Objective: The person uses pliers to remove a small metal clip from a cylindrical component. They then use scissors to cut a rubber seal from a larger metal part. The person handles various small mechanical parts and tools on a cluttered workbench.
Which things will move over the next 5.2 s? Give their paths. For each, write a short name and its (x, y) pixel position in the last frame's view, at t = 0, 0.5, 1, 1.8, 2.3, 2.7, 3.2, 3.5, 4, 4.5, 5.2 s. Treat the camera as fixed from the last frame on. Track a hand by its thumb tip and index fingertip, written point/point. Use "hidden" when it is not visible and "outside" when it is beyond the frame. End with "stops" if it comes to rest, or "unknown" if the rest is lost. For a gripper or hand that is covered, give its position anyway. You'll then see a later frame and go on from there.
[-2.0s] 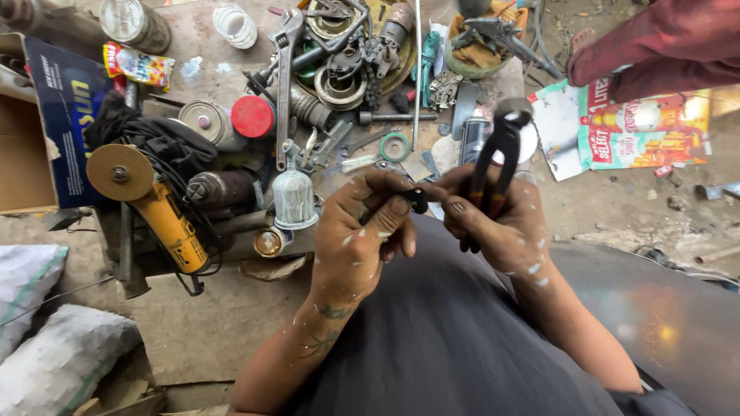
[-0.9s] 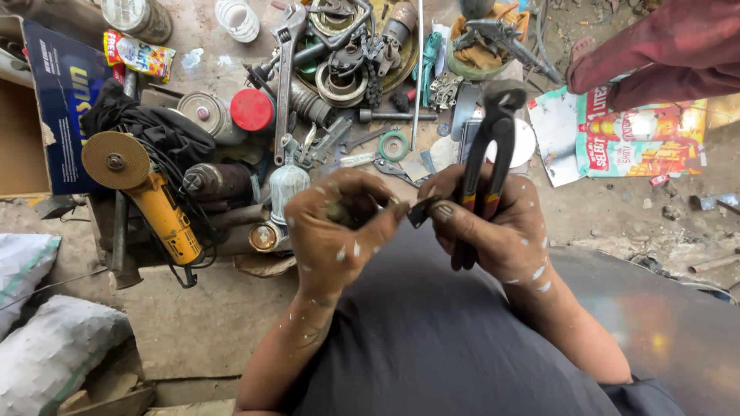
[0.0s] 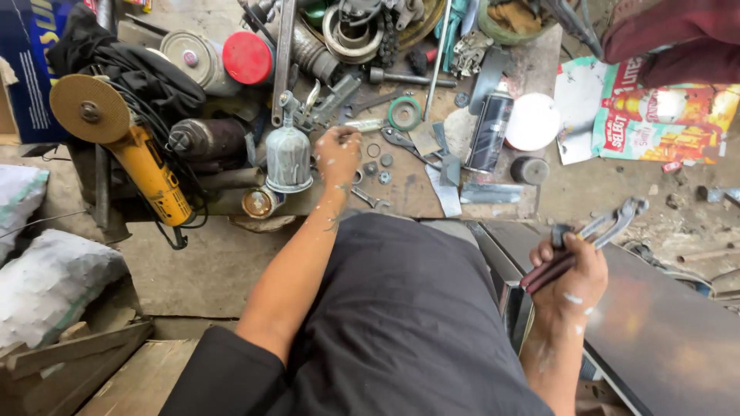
pincer pliers with red and yellow handles: (584, 243) (559, 249) (581, 194) (611, 172) (549, 163) (508, 205) (507, 171) (472, 167) (496, 185) (511, 181) (479, 179)
small black square rubber seal: (562, 236) (532, 250) (558, 194) (581, 172) (520, 166) (483, 203) (453, 181) (434, 168) (437, 185) (458, 174) (430, 185)
small round silver metal cap: hidden hidden hidden hidden (367, 123) (370, 83) (367, 133) (371, 165) (349, 149) (341, 134) (341, 131)
left hand: (355, 139)/(356, 134) (409, 99)/(401, 96) (365, 92)/(357, 82) (362, 74)/(372, 76) (348, 83)/(349, 81) (352, 52)/(358, 55) (348, 106)/(376, 106) (357, 179)/(382, 133) (354, 159)/(354, 142) (340, 142)/(341, 132) (424, 172)/(424, 185)
right hand: (574, 241)/(572, 231) (542, 252)/(545, 243) (569, 197)/(575, 189) (591, 172)/(597, 164) (528, 168)/(537, 162) (488, 208)/(495, 204) (486, 177)/(486, 181) (448, 173)/(452, 167) (455, 186)/(460, 183) (481, 176)/(478, 179) (444, 184)/(443, 195)

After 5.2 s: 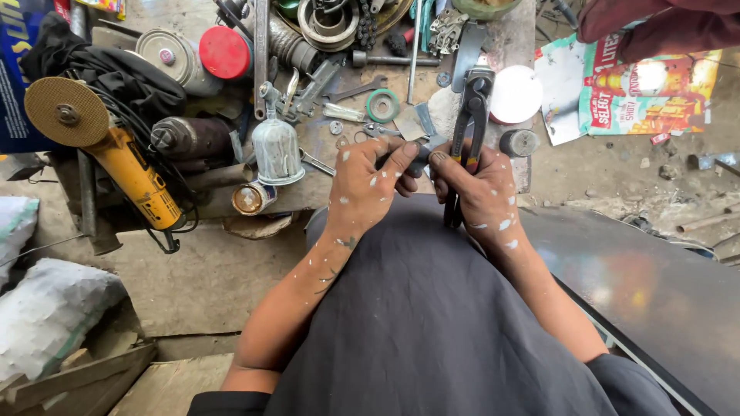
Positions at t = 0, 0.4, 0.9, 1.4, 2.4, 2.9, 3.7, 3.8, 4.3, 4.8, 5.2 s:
pincer pliers with red and yellow handles: (467, 139) (426, 128) (379, 184) (412, 180) stops
small black square rubber seal: (421, 156) (369, 143) (310, 176) (320, 186) (300, 168) (289, 161) hidden hidden hidden (467, 182) (459, 187)
small round silver metal cap: (336, 127) (336, 127) (336, 127) (336, 127) (332, 126) (377, 157) (390, 169) stops
left hand: (413, 142)/(415, 158) (384, 147)/(379, 141) (312, 176)/(306, 174) (318, 184)/(315, 181) (291, 173)/(292, 167) (292, 163)/(287, 158) (273, 173)/(260, 172) (351, 200)/(333, 184) (410, 190)/(403, 180) (407, 174)/(399, 166) (394, 184)/(391, 174)
right hand: (434, 153)/(434, 165) (417, 143)/(418, 165) (407, 192)/(389, 179) (358, 172)/(353, 161) (333, 142)/(332, 117) (381, 168)/(375, 151) (375, 192)/(354, 162) (366, 210)/(345, 169) (419, 201)/(409, 190) (465, 184)/(456, 176) (455, 205)/(452, 200)

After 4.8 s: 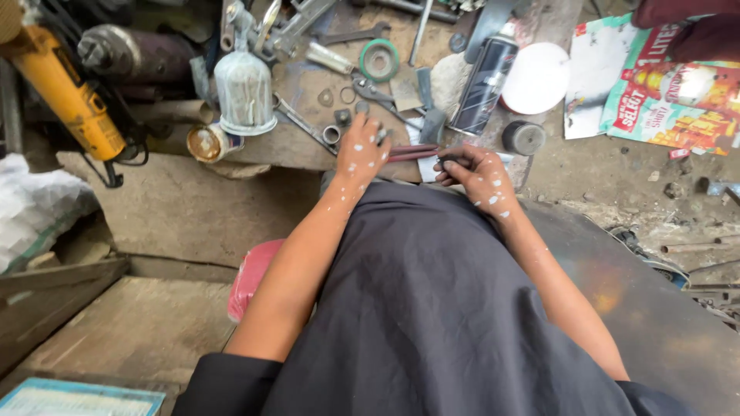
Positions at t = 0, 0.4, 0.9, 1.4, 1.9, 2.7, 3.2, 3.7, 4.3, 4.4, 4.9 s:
small black square rubber seal: (451, 163) (441, 167) (429, 173) (388, 138) (465, 129) (493, 117) (529, 158) (482, 172) (480, 171) (481, 172) (486, 165)
paint spray gun with metal cup: (244, 82) (244, 82) (244, 82) (241, 69) (307, 146) (471, 34) (458, 38) (485, 51) (493, 54) (493, 55) (501, 54)
left hand: (388, 140)/(379, 129) (371, 149)/(369, 137) (322, 137)/(319, 136) (267, 90)/(195, 44) (311, 168)/(292, 105) (473, 210)/(436, 96) (475, 187)/(477, 121) (474, 192)/(498, 138) (478, 192)/(500, 140) (479, 177)/(500, 142) (483, 176)/(502, 138)
right hand: (448, 166)/(441, 153) (433, 187)/(431, 179) (431, 181)/(432, 165) (399, 140)/(397, 135) (469, 128)/(477, 117) (477, 131)/(478, 119) (529, 178)/(537, 172) (499, 183)/(481, 180) (493, 185)/(489, 197) (489, 185)/(488, 197) (499, 172)/(508, 171)

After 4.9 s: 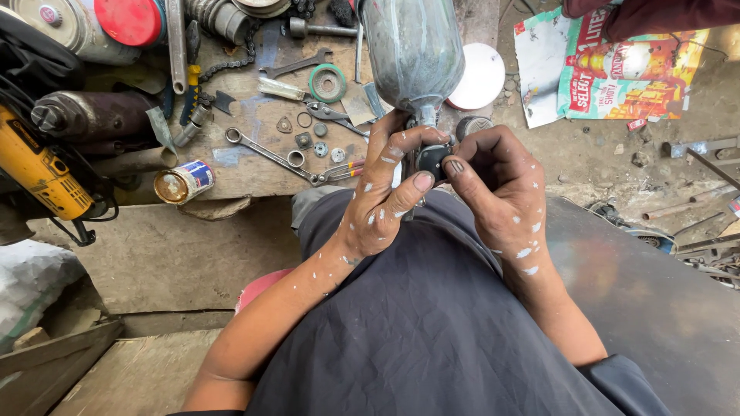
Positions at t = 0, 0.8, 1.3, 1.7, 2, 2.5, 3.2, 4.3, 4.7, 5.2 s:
small black square rubber seal: (434, 161) (429, 156) (538, 133) (501, 129) (496, 143) (484, 138) (422, 126) (415, 132) (437, 125) (419, 134)
paint spray gun with metal cup: (416, 60) (398, 59) (166, 86) (195, 79) (186, 85) (172, 29) stops
small round silver metal cap: (338, 155) (338, 155) (338, 155) (338, 155) (338, 155) (338, 155) (385, 134) (404, 132) (405, 128) hidden
left hand: (428, 170)/(441, 134) (420, 163)/(439, 133) (270, 153)/(246, 109) (225, 82)/(191, 63) (255, 78)/(214, 56) (313, 131)/(314, 121) (382, 127)/(373, 122) (393, 131)/(396, 120) (395, 132)/(399, 111) (419, 151)/(413, 113)
right hand: (450, 166)/(458, 163) (438, 168)/(448, 152) (556, 135)/(566, 130) (521, 129)/(530, 125) (514, 145)/(522, 143) (502, 141)/(507, 134) (468, 136)/(423, 96) (423, 138)/(427, 111) (454, 131)/(457, 122) (432, 132)/(442, 122)

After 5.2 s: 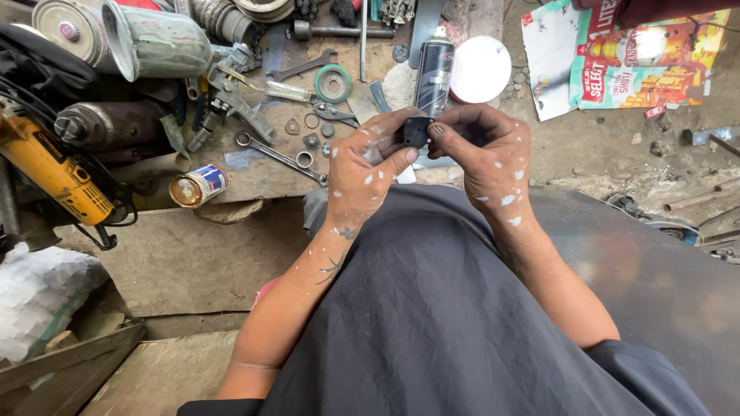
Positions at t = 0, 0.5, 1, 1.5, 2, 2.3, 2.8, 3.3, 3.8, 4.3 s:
small black square rubber seal: (417, 132) (427, 141) (438, 152) (452, 165) (476, 150) hidden hidden hidden hidden hidden
small round silver metal cap: hidden hidden hidden (441, 157) (481, 138) (465, 136) (460, 130) (455, 130) (448, 134) (445, 141)
left hand: (418, 149)/(410, 111) (375, 127)/(359, 114) (275, 157)/(271, 148) (444, 151)/(430, 134) (462, 144)/(471, 129) (441, 142)/(452, 130) (440, 138)/(443, 122) (434, 139)/(440, 123) (419, 139)/(431, 135) (418, 141)/(429, 141)
right hand: (431, 128)/(441, 118) (400, 153)/(407, 117) (408, 171)/(397, 152) (457, 181)/(469, 137) (477, 157)/(502, 135) (470, 148)/(481, 139) (482, 137)/(478, 139) (480, 138)/(472, 143) (475, 143)/(460, 147) (472, 147)/(454, 154)

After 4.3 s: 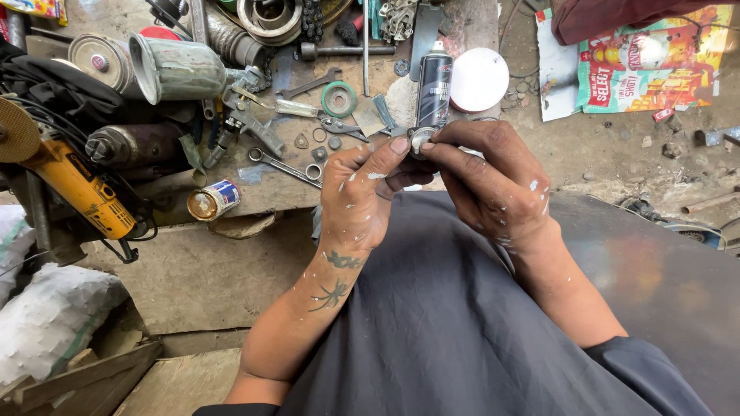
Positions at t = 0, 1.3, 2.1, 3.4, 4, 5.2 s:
small round silver metal cap: (423, 142) (431, 144) (430, 158) (269, 242) (315, 269) (296, 266)
left hand: (399, 144)/(410, 143) (428, 155)/(421, 137) (435, 173)/(423, 132) (273, 246)/(268, 239) (320, 270)/(316, 265) (298, 267)/(294, 262)
right hand: (442, 144)/(426, 151) (462, 150)/(449, 133) (440, 182)/(451, 149) (491, 141)/(488, 135) (456, 193)/(462, 179) (468, 184)/(492, 200)

